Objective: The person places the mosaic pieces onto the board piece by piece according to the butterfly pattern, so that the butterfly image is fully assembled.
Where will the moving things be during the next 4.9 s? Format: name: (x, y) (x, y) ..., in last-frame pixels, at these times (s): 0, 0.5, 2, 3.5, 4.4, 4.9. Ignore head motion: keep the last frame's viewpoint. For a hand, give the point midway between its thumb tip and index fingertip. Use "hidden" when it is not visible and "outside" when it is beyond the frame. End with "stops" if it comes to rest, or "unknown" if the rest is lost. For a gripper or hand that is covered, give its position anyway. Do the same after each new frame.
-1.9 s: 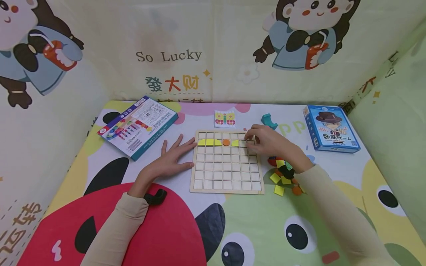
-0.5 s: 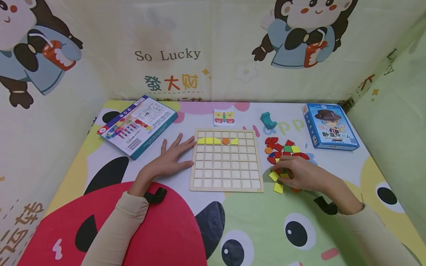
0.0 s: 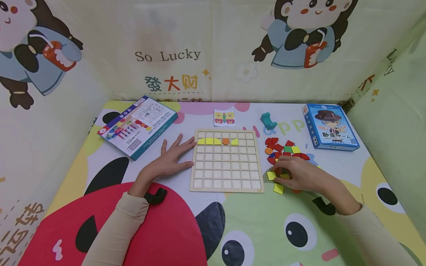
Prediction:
yellow square tile: (272, 175) (270, 174) (242, 141) stops
right hand: (274, 181) (273, 180) (244, 145) (278, 156) (308, 183) (307, 185)

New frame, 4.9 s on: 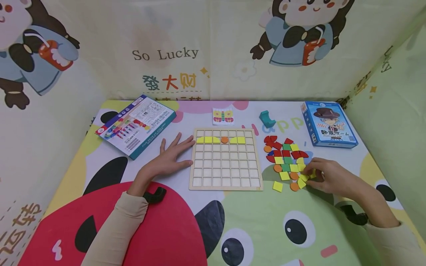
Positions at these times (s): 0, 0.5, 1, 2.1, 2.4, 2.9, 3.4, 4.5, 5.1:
yellow quarter-circle tile: (304, 177) (303, 177) (304, 178) (256, 140) (250, 139) stops
right hand: (306, 183) (305, 183) (305, 184) (257, 143) (251, 143) (249, 143) (249, 143) (278, 183) (281, 193)

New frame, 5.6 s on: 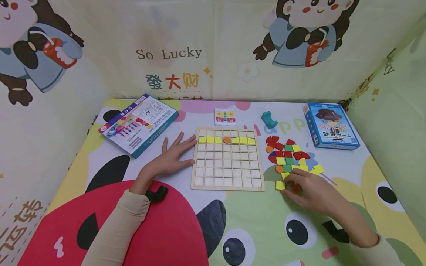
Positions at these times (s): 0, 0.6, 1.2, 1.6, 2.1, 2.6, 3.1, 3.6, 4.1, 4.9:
yellow square tile: (280, 185) (253, 164) (217, 149) (206, 146) (201, 147) stops
right hand: (284, 192) (256, 170) (219, 153) (208, 148) (203, 149) (203, 149) (230, 148) (264, 149) (268, 151) (267, 152)

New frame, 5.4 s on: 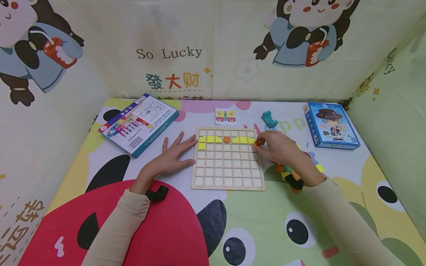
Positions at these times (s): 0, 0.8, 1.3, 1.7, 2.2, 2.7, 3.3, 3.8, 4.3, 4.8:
orange round tile: (257, 145) (219, 145) (212, 146) stops
right hand: (256, 148) (216, 148) (209, 148) (208, 149) (222, 151) (262, 165) (290, 180) (290, 181) stops

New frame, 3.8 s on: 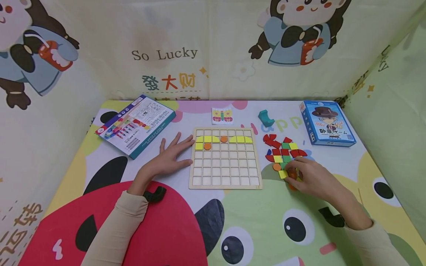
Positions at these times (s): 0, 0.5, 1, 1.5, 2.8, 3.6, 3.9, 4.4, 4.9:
yellow square tile: (283, 174) (283, 174) (283, 176) (282, 173) (218, 146) stops
right hand: (287, 179) (286, 181) (286, 182) (286, 180) (219, 148) (218, 149) (219, 150) (238, 150) (278, 162)

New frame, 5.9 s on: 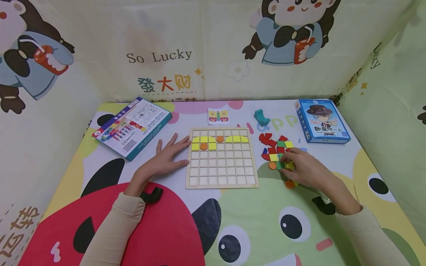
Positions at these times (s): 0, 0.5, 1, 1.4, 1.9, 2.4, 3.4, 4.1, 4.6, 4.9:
green square tile: (280, 166) (280, 166) (267, 159) (244, 151) (225, 146) (221, 146) stops
right hand: (282, 171) (283, 172) (270, 165) (246, 155) (225, 150) (221, 149) (223, 150) (236, 151) (267, 151) (277, 159)

